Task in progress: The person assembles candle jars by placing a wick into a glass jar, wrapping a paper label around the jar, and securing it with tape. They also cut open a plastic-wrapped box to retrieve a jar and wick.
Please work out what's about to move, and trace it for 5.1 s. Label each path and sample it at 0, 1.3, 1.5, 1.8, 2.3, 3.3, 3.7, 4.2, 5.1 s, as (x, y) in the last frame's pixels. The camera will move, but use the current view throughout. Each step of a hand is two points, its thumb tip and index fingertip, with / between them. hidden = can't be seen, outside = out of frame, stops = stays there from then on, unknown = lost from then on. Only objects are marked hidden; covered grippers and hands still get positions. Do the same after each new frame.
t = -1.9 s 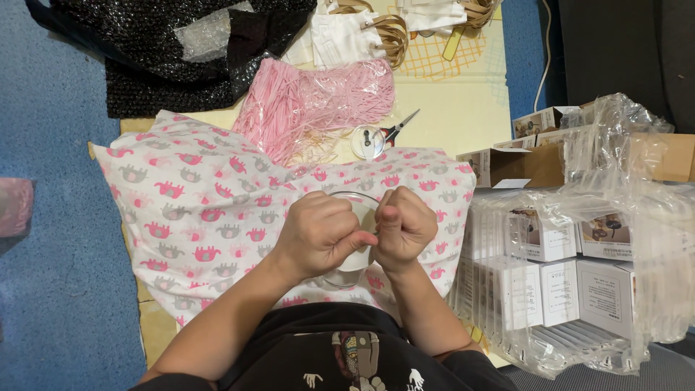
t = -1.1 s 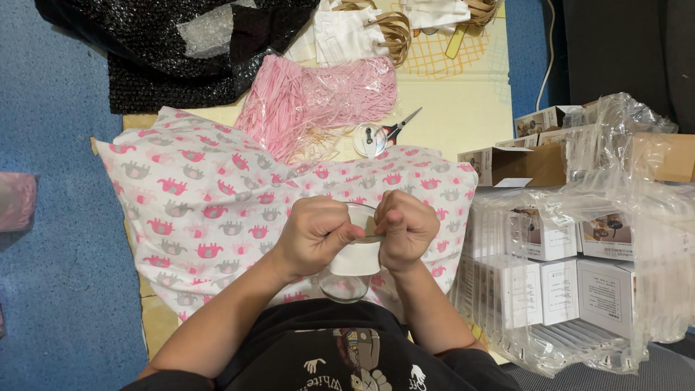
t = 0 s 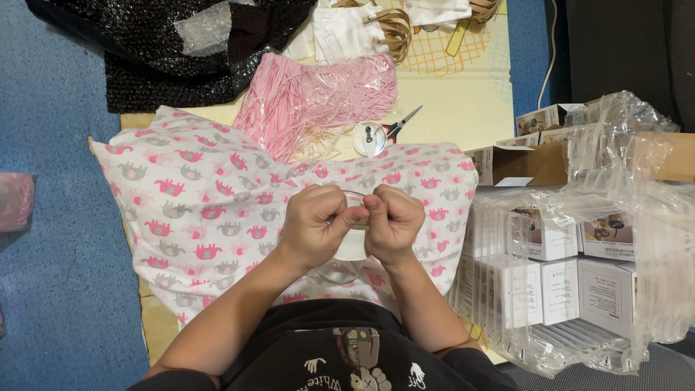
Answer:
glass jar with white sleeve: (347, 237) (349, 233) (350, 234) (354, 237) (356, 238) (350, 242) (345, 242) (348, 246) (364, 248)
left hand: (368, 213)/(332, 220) (361, 201)/(342, 212) (362, 204)/(346, 213) (366, 207)/(347, 215) (351, 218)/(344, 211) (342, 229)/(330, 221) (363, 254)/(352, 232) (368, 253)/(349, 235) (371, 251)/(360, 224)
right hand: (365, 192)/(379, 216) (383, 191)/(383, 212) (385, 186)/(384, 211) (382, 183)/(387, 212) (386, 233)/(383, 222) (385, 251)/(379, 211) (370, 253)/(375, 235) (372, 252)/(377, 237) (403, 237)/(400, 231)

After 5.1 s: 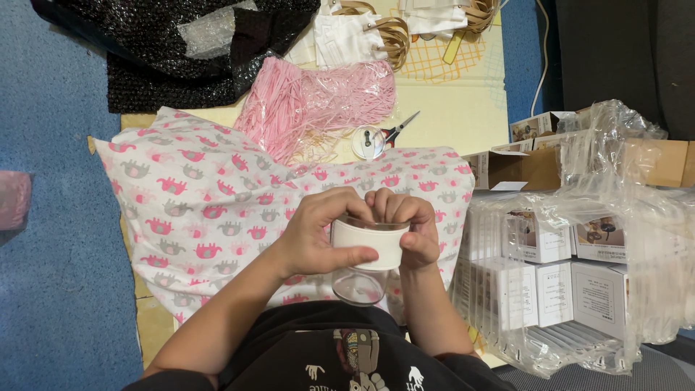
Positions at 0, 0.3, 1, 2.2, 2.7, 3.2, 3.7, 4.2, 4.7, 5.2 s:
glass jar with white sleeve: (366, 250) (367, 240) (368, 245) (346, 227) (339, 237) (341, 235) (340, 234) (340, 238) (339, 241) (350, 218)
left hand: (373, 253)/(363, 226) (375, 248)/(363, 230) (367, 249)/(362, 227) (354, 229)/(349, 208) (336, 222)/(331, 212) (358, 231)/(342, 217) (349, 235)/(338, 215) (337, 232)/(325, 222) (322, 220)/(312, 217) (347, 228)/(348, 163)
right hand: (405, 239)/(401, 233) (382, 241)/(387, 229) (406, 236)/(400, 232) (364, 229)/(376, 221) (364, 247)/(368, 226) (364, 241)/(369, 229) (362, 243)/(365, 225) (366, 247)/(359, 222) (367, 235)/(364, 226) (346, 227)/(367, 180)

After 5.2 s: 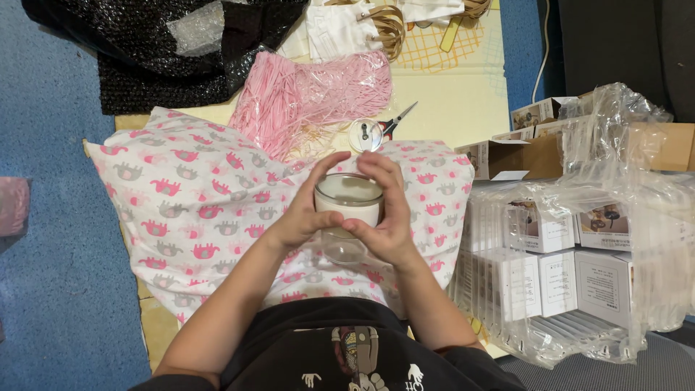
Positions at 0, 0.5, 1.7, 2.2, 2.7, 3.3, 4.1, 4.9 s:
glass jar with white sleeve: (347, 213) (347, 190) (331, 149) (332, 147) (334, 147) (332, 150) (331, 152) (328, 156)
clear round lid with black stopper: (365, 135) (365, 135) (367, 140) (374, 126) (338, 140) (332, 145) (331, 147) (329, 151)
left hand: (344, 223)/(345, 157) (348, 224)/(343, 148) (337, 172)/(321, 121) (336, 175)/(319, 121) (320, 145)/(320, 135) (313, 147)/(312, 135) (316, 144)/(310, 143) (312, 145)/(306, 142)
right hand: (343, 223)/(364, 174) (332, 214)/(349, 149) (369, 151)/(376, 123) (376, 138)/(380, 127) (337, 164)/(341, 148) (332, 171)/(342, 142) (351, 146)/(347, 139) (343, 150)/(348, 138)

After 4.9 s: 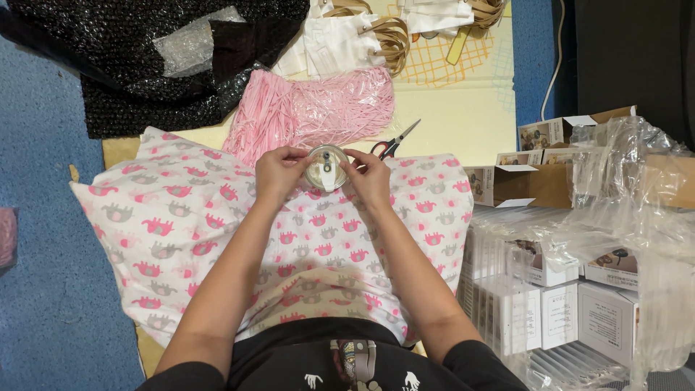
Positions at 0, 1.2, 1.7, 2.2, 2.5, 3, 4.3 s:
bubble wrap pouch: (187, 48) (187, 48) (187, 48) (206, 23) (218, 28) (226, 39) (217, 28)
thin clear straw: hidden hidden hidden hidden hidden (281, 65) (354, 78)
left hand: (310, 160)/(305, 156) (275, 113)/(260, 86) (277, 92)/(283, 78) (244, 72)/(221, 12) (243, 70)/(240, 31) (249, 80)/(240, 41) (281, 84)/(260, 30)
right hand: (342, 164)/(347, 152) (313, 138)/(317, 119) (275, 74)/(264, 59) (288, 87)/(268, 62) (288, 60)/(289, 47) (288, 63)/(290, 59) (383, 68)/(382, 69)

